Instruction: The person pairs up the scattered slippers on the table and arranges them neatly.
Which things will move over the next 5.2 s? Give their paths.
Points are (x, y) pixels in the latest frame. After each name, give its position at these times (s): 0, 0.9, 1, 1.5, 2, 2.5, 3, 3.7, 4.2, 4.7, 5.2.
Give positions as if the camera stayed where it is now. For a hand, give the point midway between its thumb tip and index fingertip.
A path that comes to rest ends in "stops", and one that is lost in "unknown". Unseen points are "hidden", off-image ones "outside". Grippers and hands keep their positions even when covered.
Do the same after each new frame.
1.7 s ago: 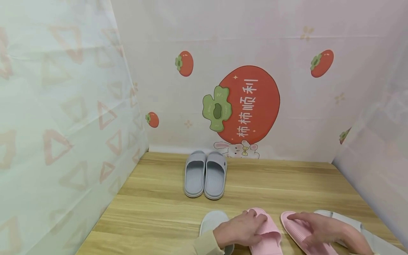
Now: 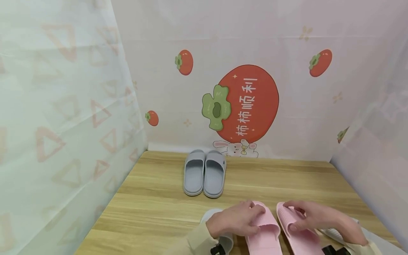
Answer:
pink slipper: (263, 236) (259, 230) (258, 230) (255, 224) (250, 220) (248, 217) (245, 213) (242, 208) (241, 204) (240, 199) (240, 196)
pink slipper: (301, 235) (291, 230) (290, 230) (287, 226) (283, 221) (281, 218) (277, 215) (273, 211) (272, 209) (270, 202) (269, 199)
left hand: (263, 223) (258, 215) (258, 215) (256, 209) (252, 205) (250, 202) (247, 197) (244, 193) (245, 190) (247, 185) (246, 182)
right hand: (288, 218) (280, 212) (279, 210) (275, 206) (271, 202) (269, 200) (266, 196) (263, 192) (262, 189) (260, 184) (259, 181)

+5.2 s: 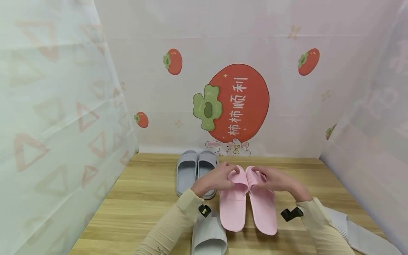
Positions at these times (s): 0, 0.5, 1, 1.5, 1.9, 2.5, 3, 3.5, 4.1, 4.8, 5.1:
pink slipper: (233, 196) (233, 194) (233, 191) (233, 189) (233, 187) (232, 184) (231, 183) (231, 182) (231, 181) stops
pink slipper: (262, 198) (262, 197) (260, 194) (260, 192) (259, 189) (258, 186) (256, 185) (256, 185) (256, 183) stops
left hand: (239, 182) (240, 179) (241, 178) (237, 175) (236, 174) (237, 171) (238, 172) (239, 170) (238, 169) (236, 167) (235, 166)
right hand: (252, 180) (252, 178) (251, 176) (251, 174) (250, 172) (250, 170) (248, 170) (247, 170) (247, 168) stops

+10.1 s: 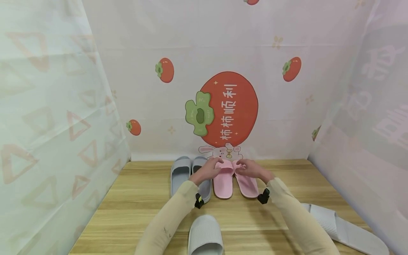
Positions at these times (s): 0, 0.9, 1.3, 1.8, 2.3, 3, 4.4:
left hand: (222, 166) (219, 171) (219, 175) (219, 179) (215, 184) (208, 192) (209, 210)
right hand: (236, 169) (241, 172) (245, 176) (251, 178) (255, 181) (265, 186) (288, 201)

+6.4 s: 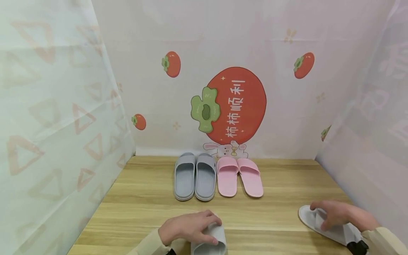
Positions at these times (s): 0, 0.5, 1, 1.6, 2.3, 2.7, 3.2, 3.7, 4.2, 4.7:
light gray ribbed slipper: (208, 246) (209, 246) (209, 246) (209, 243) (211, 239) (216, 235) (223, 234) (230, 233) (238, 232) (244, 229)
light gray ribbed slipper: (343, 230) (343, 231) (339, 231) (335, 228) (332, 224) (330, 223) (327, 221) (324, 220) (321, 221) (310, 218)
left hand: (220, 235) (219, 237) (218, 239) (218, 234) (220, 228) (224, 222) (231, 219) (238, 217) (245, 216) (250, 213)
right hand: (319, 221) (321, 225) (317, 222) (314, 215) (313, 209) (311, 206) (309, 205) (305, 201) (301, 201) (291, 199)

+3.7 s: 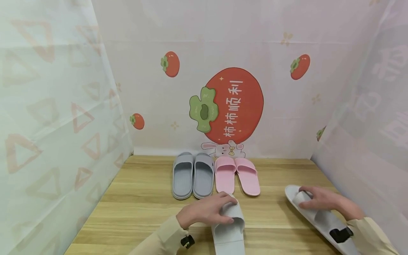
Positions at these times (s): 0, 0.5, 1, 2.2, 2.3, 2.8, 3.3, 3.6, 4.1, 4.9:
light gray ribbed slipper: (228, 230) (235, 229) (241, 227) (250, 221) (250, 221) (254, 219) (258, 217) (260, 216) (263, 214) (265, 209)
light gray ribbed slipper: (319, 217) (316, 218) (306, 215) (291, 209) (291, 210) (289, 209) (286, 209) (285, 208) (286, 207) (287, 204)
left hand: (236, 214) (242, 214) (247, 211) (253, 203) (254, 203) (258, 202) (261, 200) (264, 198) (265, 196) (267, 191)
right hand: (301, 199) (297, 199) (288, 197) (275, 192) (275, 192) (273, 190) (270, 189) (271, 187) (273, 186) (276, 181)

